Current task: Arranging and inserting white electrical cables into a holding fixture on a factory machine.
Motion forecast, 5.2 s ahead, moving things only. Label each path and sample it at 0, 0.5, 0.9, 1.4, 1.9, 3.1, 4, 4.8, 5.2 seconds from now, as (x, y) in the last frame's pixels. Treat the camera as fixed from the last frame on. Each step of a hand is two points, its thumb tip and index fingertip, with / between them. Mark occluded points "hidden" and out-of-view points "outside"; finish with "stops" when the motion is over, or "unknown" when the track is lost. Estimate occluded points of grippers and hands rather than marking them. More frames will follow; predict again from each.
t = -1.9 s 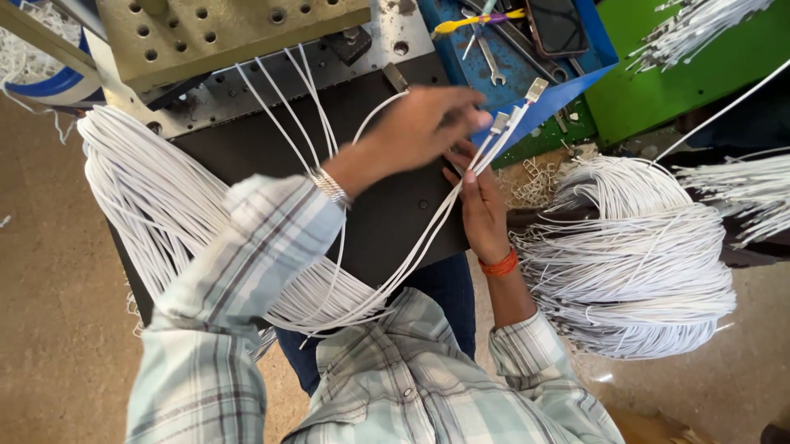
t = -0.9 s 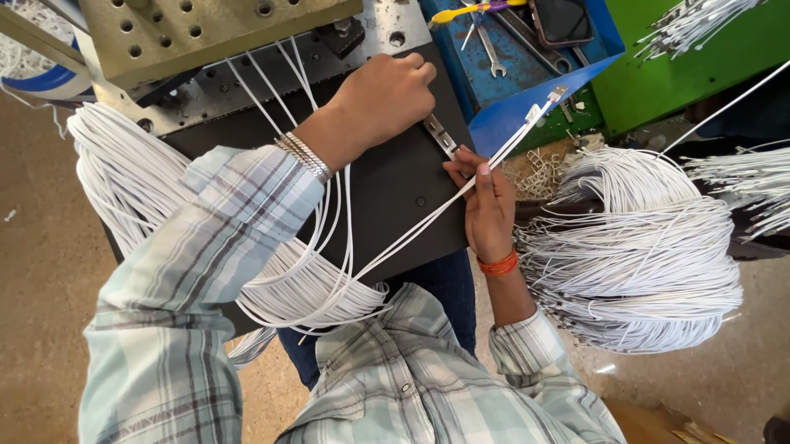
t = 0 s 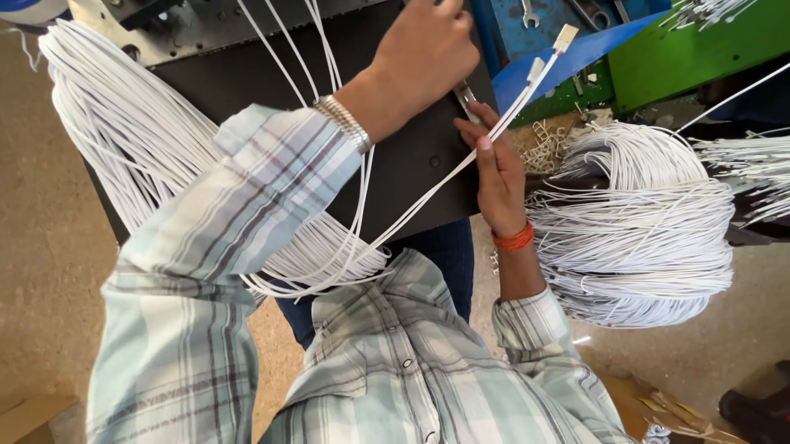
slotted metal fixture bar: (464, 94) (450, 90) (456, 91) (458, 100) (461, 109) (417, 75) (386, 116) stops
set of four white cables: (393, 228) (389, 226) (374, 222) (374, 210) (380, 210) (369, 220) stops
set of four white cables: (309, 68) (309, 68) (309, 68) (309, 68) (309, 68) (309, 68) (250, 144) (245, 130) (244, 134)
left hand: (451, 62)/(448, 56) (431, 69)/(441, 45) (434, 73)/(435, 70) (501, 85)/(506, 61) (443, 92)/(442, 85) (377, 54)/(332, 54) (277, 40)/(301, 29) (271, 31)/(295, 39) (272, 34)/(293, 35)
right hand: (486, 137)/(474, 110) (491, 141)/(467, 129) (488, 138)/(455, 144) (444, 151)/(432, 162) (449, 157)/(435, 158) (430, 147)/(439, 114) outside outside outside

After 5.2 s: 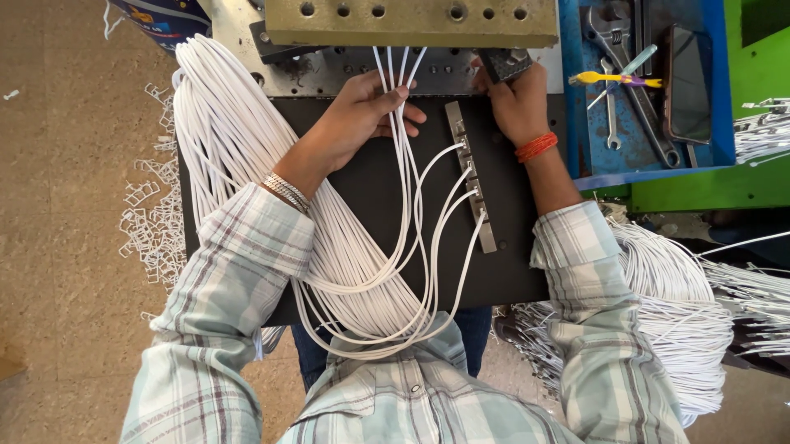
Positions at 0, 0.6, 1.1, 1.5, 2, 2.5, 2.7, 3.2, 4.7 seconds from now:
slotted metal fixture bar: (470, 178) (470, 178) (470, 178) (470, 178) (470, 178) (470, 178) (470, 178) (470, 178) (507, 154)
slotted metal fixture bar: hidden hidden hidden hidden outside outside outside (432, 52) (512, 131)
set of four white cables: (433, 274) (433, 274) (433, 274) (433, 274) (433, 274) (433, 274) (433, 274) (433, 274) (464, 283)
set of four white cables: (410, 197) (404, 195) (399, 192) (398, 193) (401, 200) (389, 193) (394, 193) (346, 220) hidden
white plastic molding runner: hidden hidden hidden outside (296, 79) (78, 347) (78, 347) hidden hidden
left hand: (402, 87)/(415, 89) (404, 88)/(409, 95) (402, 86)/(404, 98) (402, 87)/(404, 98) (400, 89)/(405, 98) (393, 91)/(396, 99) (396, 87)/(401, 100) (365, 142)/(378, 168) (469, 280)/(473, 263)
right hand: (493, 74)/(476, 65) (476, 13)/(475, 13) outside outside (346, 137)/(329, 82) outside outside (481, 80)/(489, 92) (548, 179)/(555, 162)

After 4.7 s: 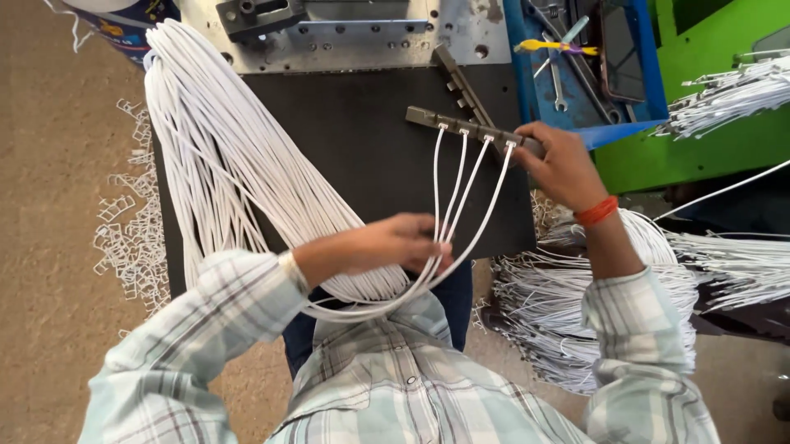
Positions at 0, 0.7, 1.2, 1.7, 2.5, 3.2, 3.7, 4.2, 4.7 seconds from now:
slotted metal fixture bar: (475, 132) hidden hidden hidden hidden outside outside outside hidden
set of four white cables: (442, 253) (390, 115) (405, 128) (394, 156) (391, 148) (393, 180) (391, 178) (376, 182) (376, 182)
left hand: (444, 243)/(449, 233) (398, 80)/(405, 114) (414, 108)/(414, 134) outside outside outside (412, 1)/outside outside (307, 336)/(316, 327)
right hand: (513, 150)/(519, 135) outside outside outside outside (484, 216)/(486, 210) (492, 208)/(490, 204) (492, 202)/(490, 199) (465, 258)/(477, 221)

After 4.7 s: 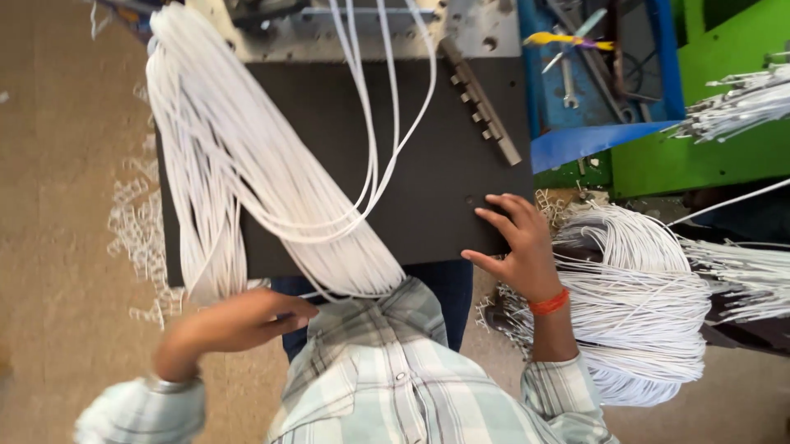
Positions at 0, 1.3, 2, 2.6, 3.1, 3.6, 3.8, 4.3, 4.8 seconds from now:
slotted metal fixture bar: (480, 102) (478, 112) (486, 118) stops
set of four white cables: hidden (333, 286) (315, 296) (319, 335) (323, 319) (324, 324) (313, 331) (427, 268) (487, 252)
left hand: (303, 325)/(314, 316) (318, 270)/(319, 270) (315, 292)/(328, 295) (267, 299)/(281, 300) (298, 293)/(309, 289) (284, 284)/(295, 279) (265, 281)/(278, 275) (403, 281)/(410, 264) (488, 263)/(487, 262)
right hand: (467, 252)/(481, 214) (492, 172)/(499, 149) (364, 337)/(347, 293) (398, 345)/(408, 335) (394, 323)/(396, 311) (421, 354)/(405, 326) (430, 343)/(421, 305) (498, 299)/(490, 275) (565, 248)/(522, 237)

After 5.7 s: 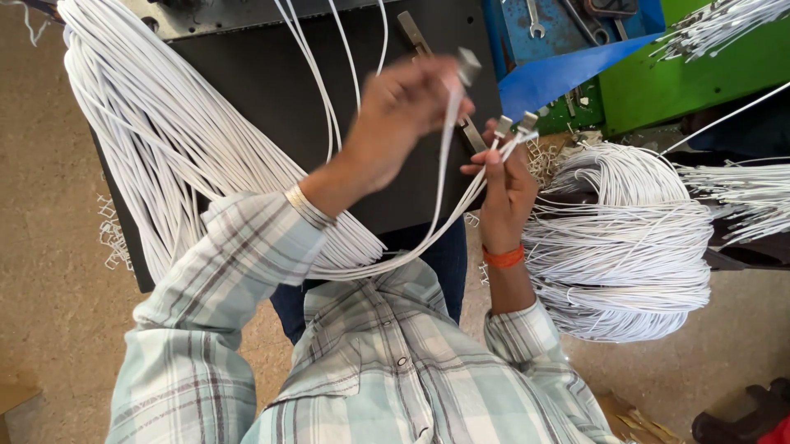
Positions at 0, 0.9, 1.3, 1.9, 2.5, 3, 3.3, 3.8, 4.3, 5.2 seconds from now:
slotted metal fixture bar: (442, 81) (458, 85) (447, 60) (467, 91) (446, 57) (472, 93) (477, 102) (448, 57) (445, 54) (440, 92)
set of four white cables: (336, 130) (336, 130) (336, 130) (336, 130) (336, 130) (336, 130) (336, 130) (336, 130) (336, 130) (335, 162)
set of four white cables: (426, 244) (429, 241) (436, 235) (394, 220) (393, 220) (391, 214) (391, 214) (396, 213) (391, 217) (382, 232)
left hand: (447, 87)/(461, 71) (431, 42)/(433, 40) (519, 129)/(522, 114) (440, 70)/(437, 70) (522, 132)/(536, 117) (464, 91)/(458, 90) (471, 84)/(465, 83) (545, 112)/(539, 119) (474, 116)/(465, 111) (297, 15)/(291, 26)
right hand: (494, 152)/(475, 153) (528, 134)/(506, 147) (520, 137)/(500, 128) (520, 134)/(491, 144) (510, 140)/(488, 122) (539, 134)/(507, 119) (536, 135)/(503, 120) (505, 143)/(485, 129) (519, 140)/(483, 134) (451, 147)/(462, 125)

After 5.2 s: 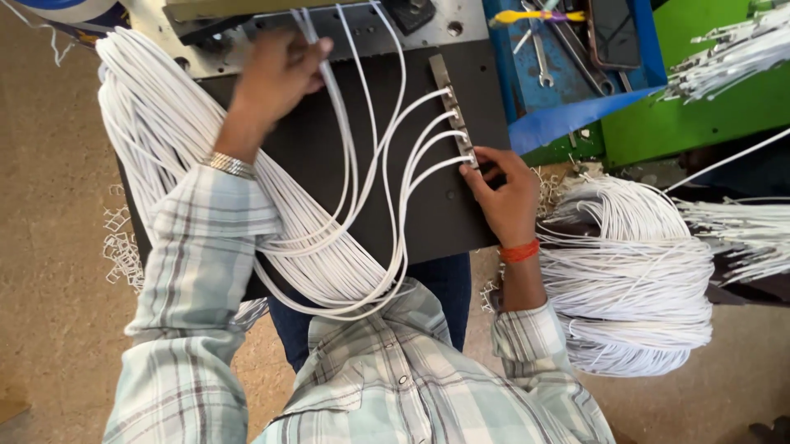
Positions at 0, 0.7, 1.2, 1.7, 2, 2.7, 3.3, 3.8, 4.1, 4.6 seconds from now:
slotted metal fixture bar: hidden hidden hidden hidden hidden outside outside outside outside (469, 52)
slotted metal fixture bar: (456, 117) (437, 127) (404, 142) stops
set of four white cables: (352, 179) (320, 158) (277, 170) (247, 163) (242, 169) (249, 169) (260, 175) (239, 158) (196, 155) (63, 350)
white plastic molding runner: hidden hidden hidden hidden hidden outside (216, 182) (109, 353) hidden hidden
left hand: (326, 43)/(318, 52) (332, 38)/(350, 42) (319, 53)/(334, 62) (325, 58)/(333, 71) (326, 58)/(333, 72) (332, 61)/(337, 71) (333, 60)/(334, 69) (331, 51)/(343, 59) (315, 40)/(352, 49) outside/(1, 266)
right hand: (464, 169)/(476, 149) (458, 176)/(469, 153) (467, 40)/(463, 31) outside outside (351, 11)/(354, 7) (299, 10)/outside outside outside/(378, 10) (499, 88)/(507, 95)

